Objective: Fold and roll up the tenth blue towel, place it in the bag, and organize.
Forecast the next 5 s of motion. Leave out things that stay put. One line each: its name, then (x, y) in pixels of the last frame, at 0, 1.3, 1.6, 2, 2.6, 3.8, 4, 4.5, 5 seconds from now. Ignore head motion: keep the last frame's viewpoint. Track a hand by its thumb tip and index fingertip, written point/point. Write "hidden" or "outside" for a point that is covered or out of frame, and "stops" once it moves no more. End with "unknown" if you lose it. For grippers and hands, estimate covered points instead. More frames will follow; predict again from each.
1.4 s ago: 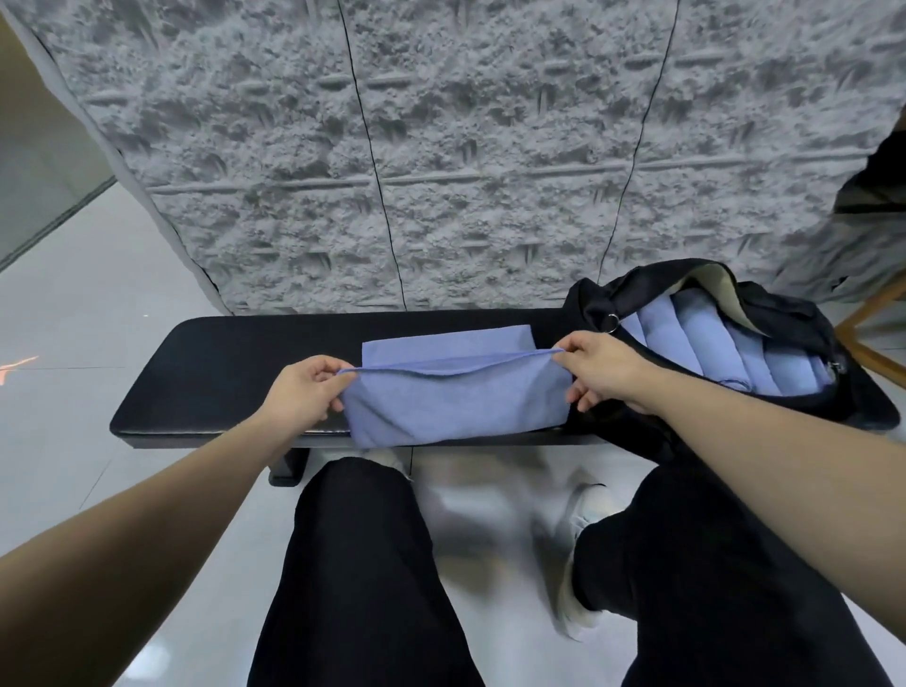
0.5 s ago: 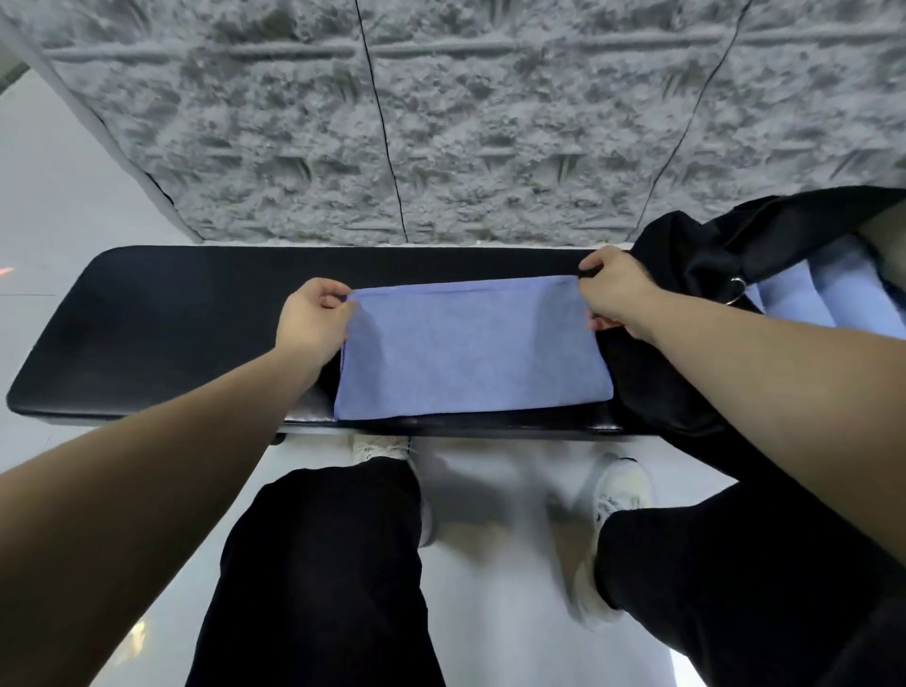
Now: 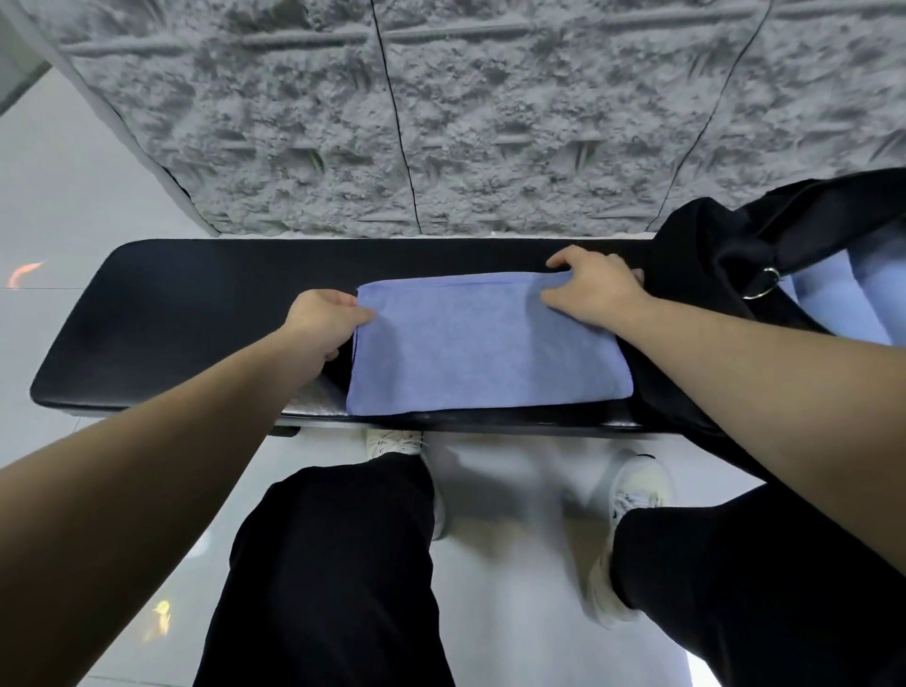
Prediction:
blue towel: (486, 344) (498, 323) (499, 323) (505, 313) (506, 313) (513, 326) stops
left hand: (371, 311)/(364, 309) (444, 286)/(441, 275) (439, 304)/(436, 271) (453, 293)/(457, 267) (481, 393)/(496, 371) (482, 413)/(496, 405) (476, 400)/(486, 409) (448, 385)/(477, 392) (441, 383)/(467, 379)
right hand: (549, 290)/(546, 268) (569, 366)/(584, 357) (563, 377)/(585, 360) (560, 358)/(580, 348) (554, 391)/(531, 372) (565, 409)/(546, 410) (566, 401)/(541, 399) (557, 391)/(537, 385) (571, 425)/(568, 423)

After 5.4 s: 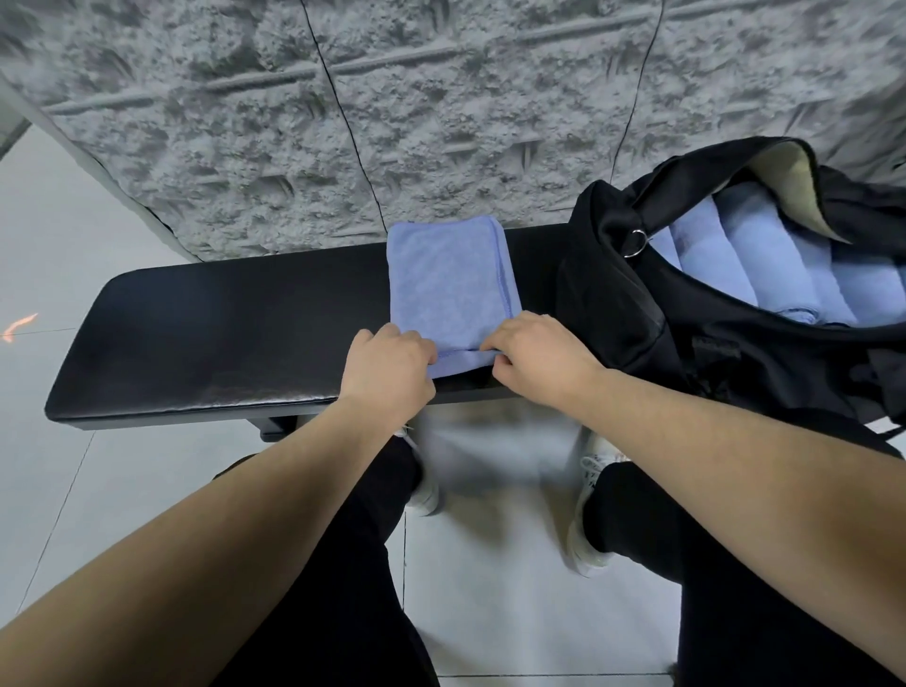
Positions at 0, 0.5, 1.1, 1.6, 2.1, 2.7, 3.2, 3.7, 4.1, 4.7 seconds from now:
blue towel: (452, 296) (451, 288) (452, 287) (458, 295) (469, 308) (468, 304) (472, 305) (472, 304) (473, 303) (476, 315)
left hand: (417, 365)/(432, 349) (417, 342)/(426, 330) (419, 352)/(430, 330) (425, 356)/(439, 332) (438, 365)/(442, 363) (437, 349)/(446, 340) (433, 339)/(445, 331) (442, 342)/(449, 330) (443, 350)/(452, 324) (454, 353)/(453, 340)
right hand: (505, 352)/(485, 353) (500, 328)/(485, 333) (501, 357)/(493, 344) (514, 350)/(484, 335) (525, 365)/(492, 348) (510, 345)/(503, 339) (512, 331)/(507, 332) (520, 360)/(503, 354) (513, 361)/(504, 346) (506, 347)/(508, 342)

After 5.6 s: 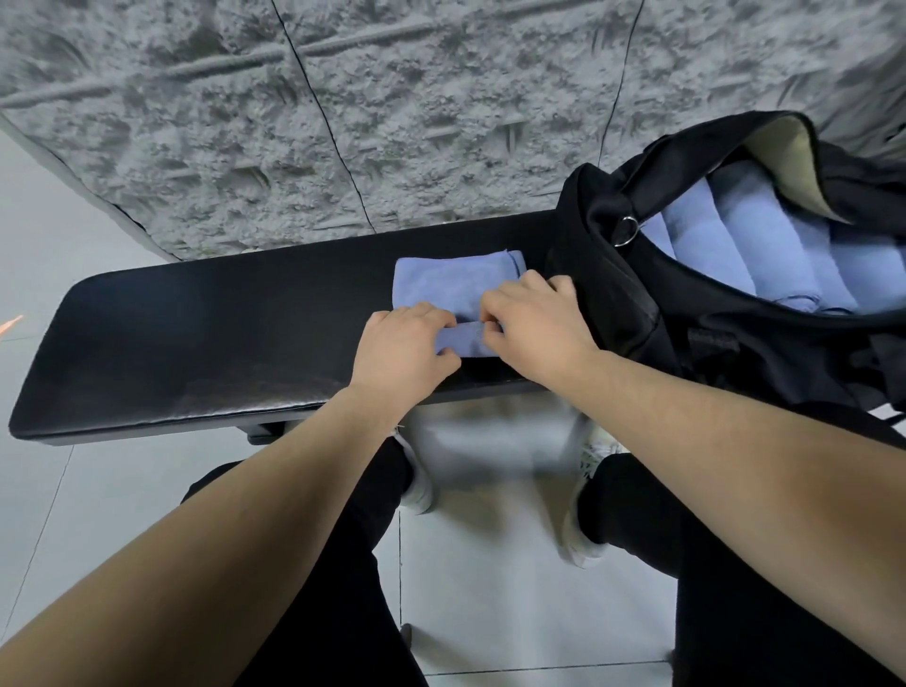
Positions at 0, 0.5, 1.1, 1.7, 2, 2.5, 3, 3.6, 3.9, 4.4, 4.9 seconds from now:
blue towel: (460, 307) (463, 325) (460, 319) (463, 320) (467, 343) (462, 340) (468, 340) (461, 344) (461, 335) (462, 316) (485, 324)
left hand: (446, 341)/(449, 329) (442, 356)/(442, 361) (437, 351)/(451, 324) (443, 339)/(458, 326) (445, 355)/(449, 361) (450, 364)/(457, 330) (459, 336)/(452, 343) (443, 375)/(451, 309) (443, 354)/(452, 300) (425, 327)/(438, 265) (475, 277)/(450, 257)
right hand: (496, 318)/(496, 327) (495, 365)/(490, 344) (492, 323)/(493, 332) (498, 352)/(469, 323) (490, 368)/(471, 339) (488, 336)/(487, 334) (482, 365)/(475, 330) (474, 335)/(476, 321) (476, 339)/(473, 319) (470, 336)/(478, 298) (476, 351)/(497, 307)

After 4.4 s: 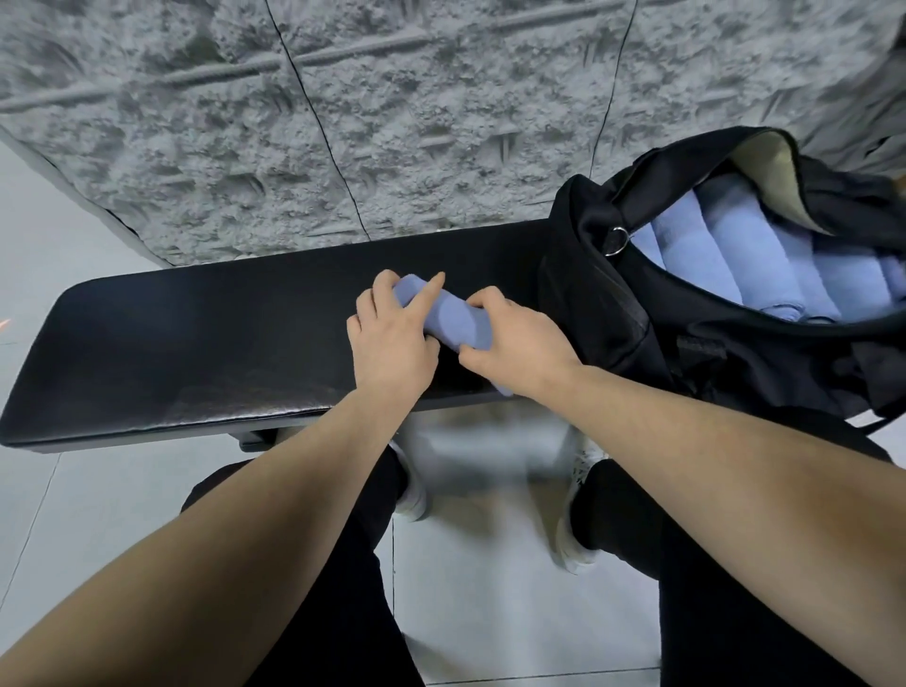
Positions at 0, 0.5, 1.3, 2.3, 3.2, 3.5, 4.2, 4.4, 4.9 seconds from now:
blue towel: (456, 323) (479, 331) (683, 285) (900, 265) (810, 271) (808, 272) (815, 248) (815, 248) (719, 269)
black duffel bag: (722, 280) (722, 280) (722, 280) (722, 280) (722, 280) (722, 280) (743, 288) (739, 290) (646, 296)
left hand: (419, 333)/(432, 272) (469, 285)/(445, 265) (699, 214)/(648, 178) (770, 193)/(808, 143) (798, 207)/(829, 136) (790, 226)/(803, 186) (755, 254)/(753, 251) (724, 258)/(689, 272) (596, 290)/(577, 274)
right hand: (464, 343)/(472, 305) (470, 358)/(491, 314) (711, 231)/(686, 212) outside/(870, 203) (810, 218)/(817, 192) (791, 213)/(797, 194) (886, 235)/(846, 227) (848, 251)/(841, 219) (714, 283)/(726, 232)

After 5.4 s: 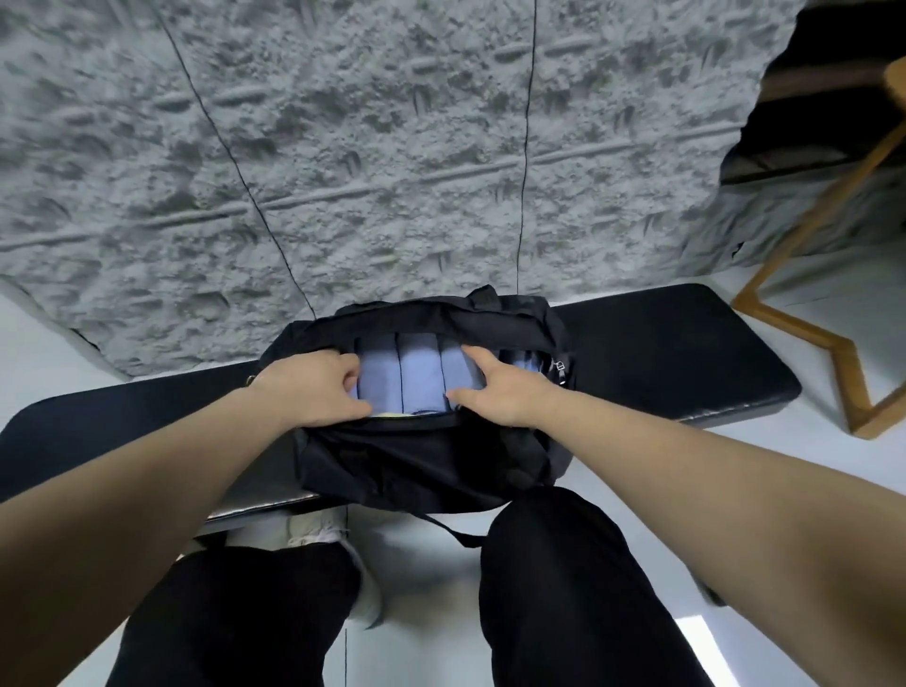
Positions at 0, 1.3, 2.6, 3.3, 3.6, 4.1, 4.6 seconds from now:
blue towel: (462, 371) (461, 360) (427, 361) (420, 355) (468, 338) stops
left hand: (365, 401)/(343, 390) (445, 418)/(451, 364) (360, 398)/(354, 363) (368, 391)/(364, 395) (449, 420)/(430, 409) (487, 357)/(480, 366) (468, 344)/(461, 357)
right hand: (450, 388)/(465, 341) (445, 358)/(470, 331) (396, 363)/(394, 340) (389, 381)/(380, 363) (496, 373)/(486, 365) (557, 360)/(548, 357) (561, 353)/(567, 327)

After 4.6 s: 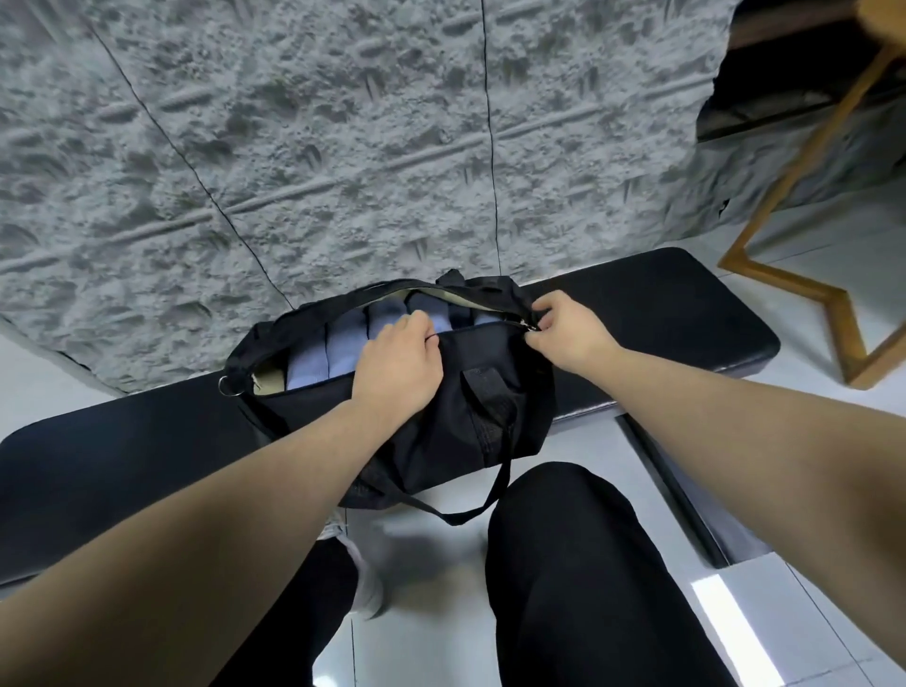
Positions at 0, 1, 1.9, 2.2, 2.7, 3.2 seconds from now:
left hand: (428, 332)/(421, 346) (534, 296)/(538, 297) (424, 305)/(422, 306) (372, 316)/(371, 317) (309, 330)/(316, 330) (210, 358)/(222, 363)
right hand: (527, 333)/(533, 306) (537, 315)/(538, 286) (443, 330)/(437, 302) (450, 314)/(447, 312) (353, 350)/(357, 329) (352, 336)/(358, 336)

